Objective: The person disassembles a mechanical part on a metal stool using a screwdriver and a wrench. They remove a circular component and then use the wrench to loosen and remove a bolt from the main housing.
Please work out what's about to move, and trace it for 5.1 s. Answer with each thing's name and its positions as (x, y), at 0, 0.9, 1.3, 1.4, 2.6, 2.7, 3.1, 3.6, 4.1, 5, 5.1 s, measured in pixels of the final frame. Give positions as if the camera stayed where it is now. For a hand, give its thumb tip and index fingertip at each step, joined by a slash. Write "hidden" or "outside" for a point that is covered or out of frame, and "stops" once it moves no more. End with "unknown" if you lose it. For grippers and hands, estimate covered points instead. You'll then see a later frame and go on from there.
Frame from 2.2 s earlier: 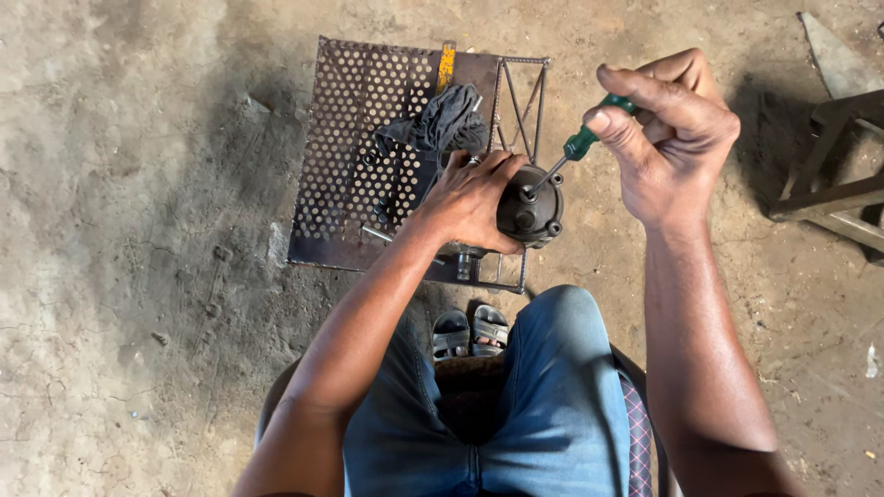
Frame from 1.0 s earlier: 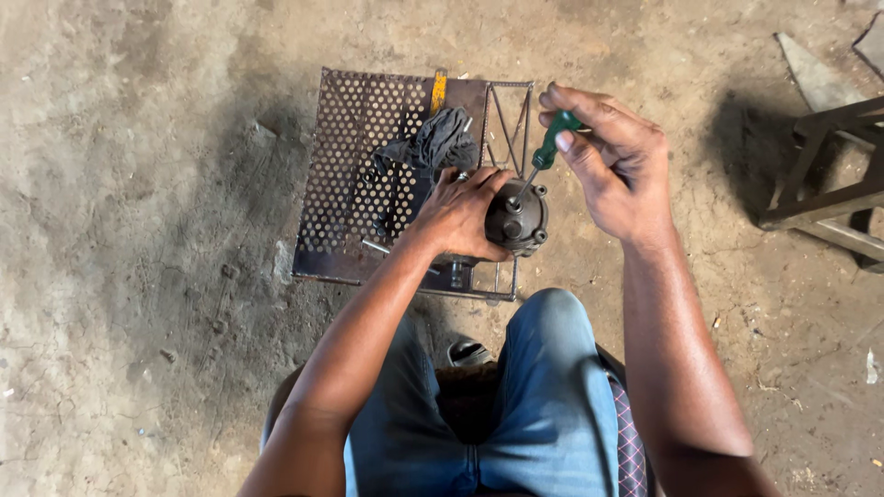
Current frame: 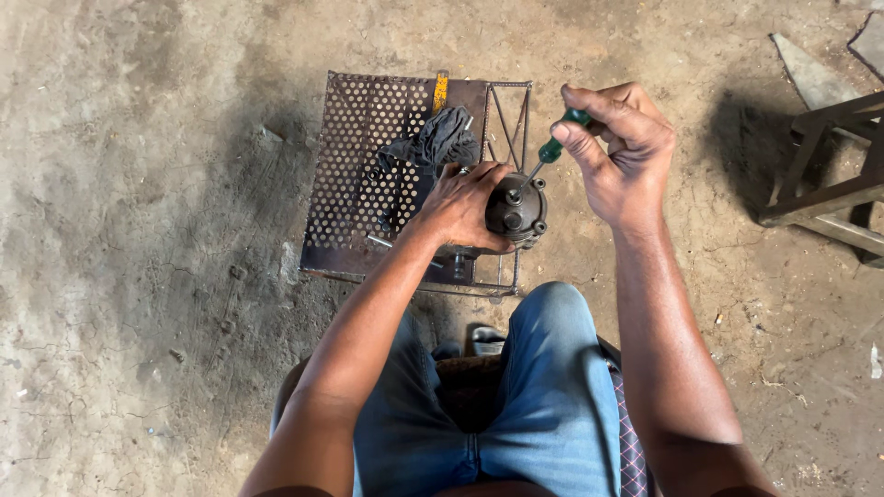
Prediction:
right hand: (554, 130)/(568, 97) (540, 142)/(557, 104) (553, 128)/(558, 100) (563, 128)/(564, 99) (555, 135)/(564, 96) (555, 136)/(562, 99) (563, 135)/(569, 96) (551, 135)/(558, 100) (546, 138)/(555, 105) (541, 151)/(557, 105) (553, 151)/(563, 106)

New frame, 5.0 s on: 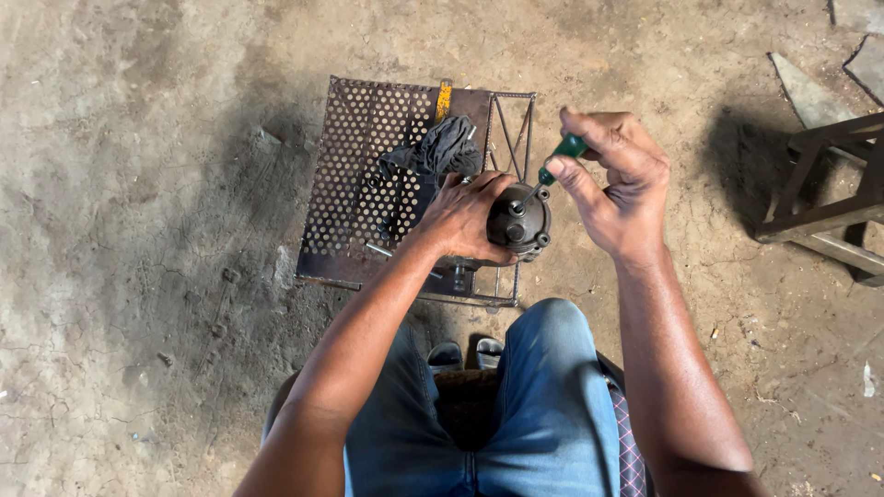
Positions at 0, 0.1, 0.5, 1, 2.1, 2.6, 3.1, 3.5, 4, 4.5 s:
green-handled screwdriver: (547, 175) (546, 173) (544, 173) (541, 174) (545, 168) (541, 167) (545, 172) (546, 172) (552, 168) (615, 232)
round metal cover: (518, 218) (518, 218) (518, 218) (518, 218) (518, 218) (518, 218) (518, 218) (518, 218) (520, 213) (470, 152)
left hand: (507, 264)/(511, 178) (506, 265)/(510, 179) (506, 263)/(510, 178) (506, 263)/(512, 177) (508, 263)/(513, 175) (508, 262)/(512, 175) (508, 261)/(513, 173) (511, 262)/(514, 174) (514, 260)/(512, 170) (480, 183)/(458, 127)
right hand: (546, 166)/(564, 121) (559, 167)/(571, 123) (554, 158)/(565, 111) (540, 163)/(562, 115) (540, 163)/(563, 107) (551, 158)/(569, 100) (543, 157)/(563, 110) (538, 163)/(560, 114) (539, 158)/(570, 107) (658, 170)/(668, 144)

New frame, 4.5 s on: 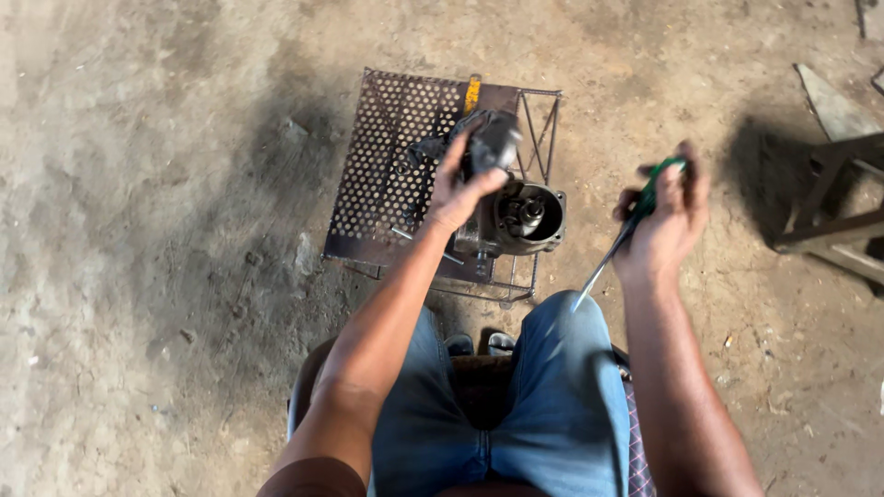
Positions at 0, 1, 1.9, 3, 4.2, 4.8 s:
green-handled screwdriver: (628, 228) (614, 236) (617, 230) (560, 200) (385, 196) (385, 196)
round metal cover: (492, 144) (380, 134) (404, 122) stops
left hand: (499, 176)/(480, 122) (348, 114)/(394, 124) (378, 113)/(375, 117) (479, 205)/(475, 173) (420, 203)/(410, 191) (504, 215)/(504, 196)
right hand: (673, 168)/(684, 144) (641, 192)/(650, 169) (647, 199)/(658, 177) (618, 200)/(635, 187) (536, 190)/(526, 188) (547, 181)/(532, 203)

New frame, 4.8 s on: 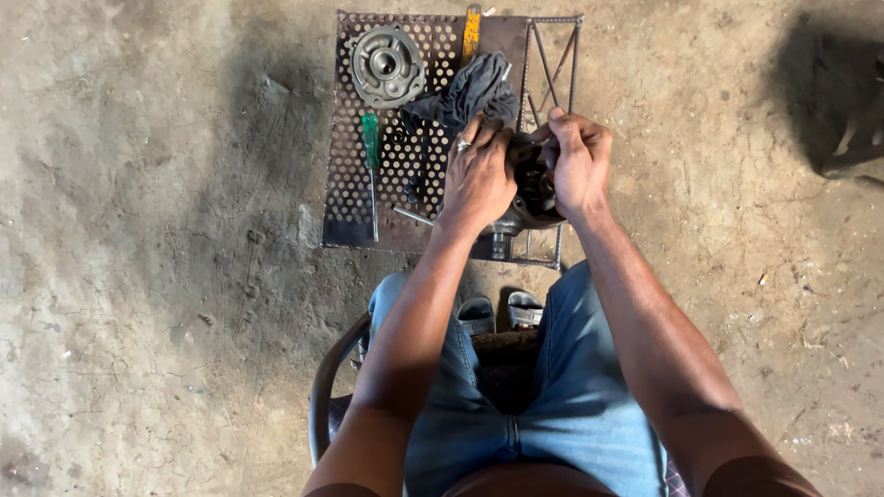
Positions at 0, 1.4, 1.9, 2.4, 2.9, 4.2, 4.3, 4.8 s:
steel shaft with grooved roller: (540, 181) (549, 149) (583, 295) (505, 338) (373, 153) (409, 114) (406, 115) (398, 114)
dark grey rag: (475, 94) (475, 94) (475, 94) (475, 94) (475, 94) (468, 81) stops
left hand: (507, 157)/(506, 133) (505, 144)/(506, 136) (530, 289)/(529, 214) (519, 346)/(516, 323) (404, 182)/(384, 187) (407, 153)/(386, 148) (407, 152)/(386, 146) (422, 157)/(402, 145)
right hand: (558, 113)/(540, 141) (566, 48)/(553, 89) (756, 161)/(726, 176) (586, 194)/(571, 227) (577, 192)/(582, 173) (581, 195)/(593, 176) (577, 195)/(588, 176) (568, 169)/(594, 149)

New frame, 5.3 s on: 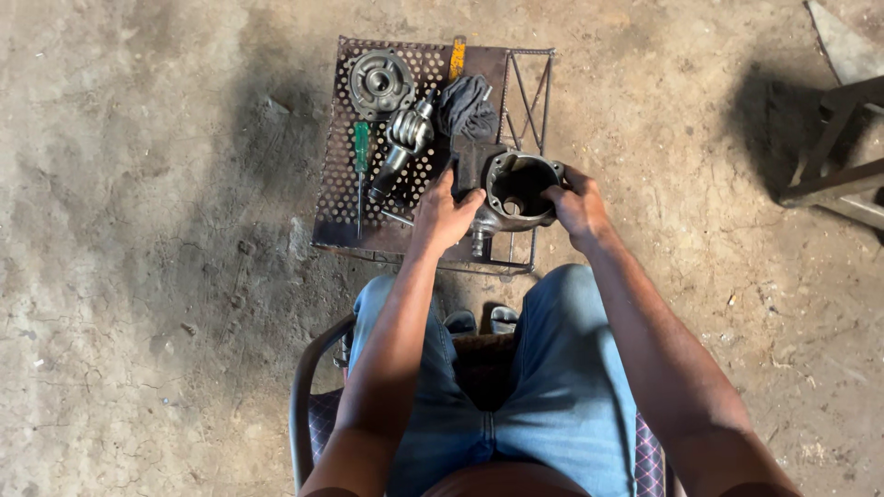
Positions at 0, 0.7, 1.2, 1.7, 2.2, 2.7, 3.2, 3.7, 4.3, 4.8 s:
dark metal gearbox housing: (506, 188) (493, 193) (475, 200) (463, 198) (462, 224) (510, 247) (530, 204) (509, 193) (499, 195) (492, 197)
left hand: (483, 192)/(454, 169) (473, 201)/(436, 180) (507, 194)/(492, 190) (498, 180)/(491, 202) (449, 221)/(446, 234) (492, 257)/(476, 246) (510, 183)/(484, 197) (491, 171)/(458, 181) (484, 172)/(468, 177) (486, 169)/(485, 160)
right hand: (546, 191)/(543, 170) (542, 197)/(545, 159) (513, 206)/(532, 164) (505, 220)/(511, 172) (508, 183)/(511, 183) (535, 170)/(513, 184) (569, 161)/(559, 177) (546, 167)/(545, 193) (535, 170)/(538, 184) (552, 164)/(573, 146)

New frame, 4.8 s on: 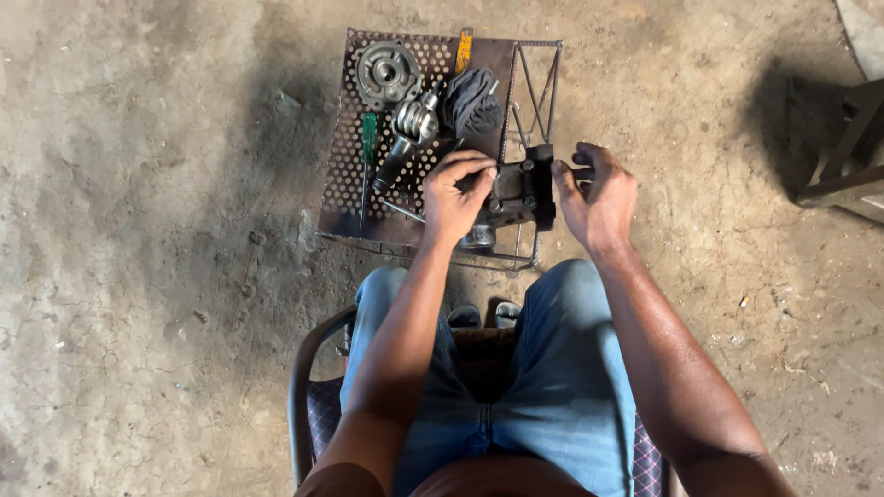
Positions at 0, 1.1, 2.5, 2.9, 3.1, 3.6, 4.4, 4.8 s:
T-handle socket wrench: (431, 184) (431, 184) (434, 192) (426, 179) (422, 150) (454, 105) (506, 119) (514, 113)
dark grey rag: (472, 104) (472, 104) (472, 104) (472, 104) (470, 96) (513, 118) (544, 126) (544, 126)
left hand: (492, 171)/(491, 162) (502, 167)/(489, 166) (426, 196)/(417, 191) (424, 194)/(412, 192) (414, 169)/(401, 174) (445, 60)/(425, 57) (503, 71)/(472, 64) (509, 67)/(479, 58)
right hand: (559, 167)/(581, 149) (534, 165)/(540, 155) (532, 165)/(536, 155) (530, 164)/(536, 155) (529, 167)/(535, 156) (535, 170)/(534, 160) stops

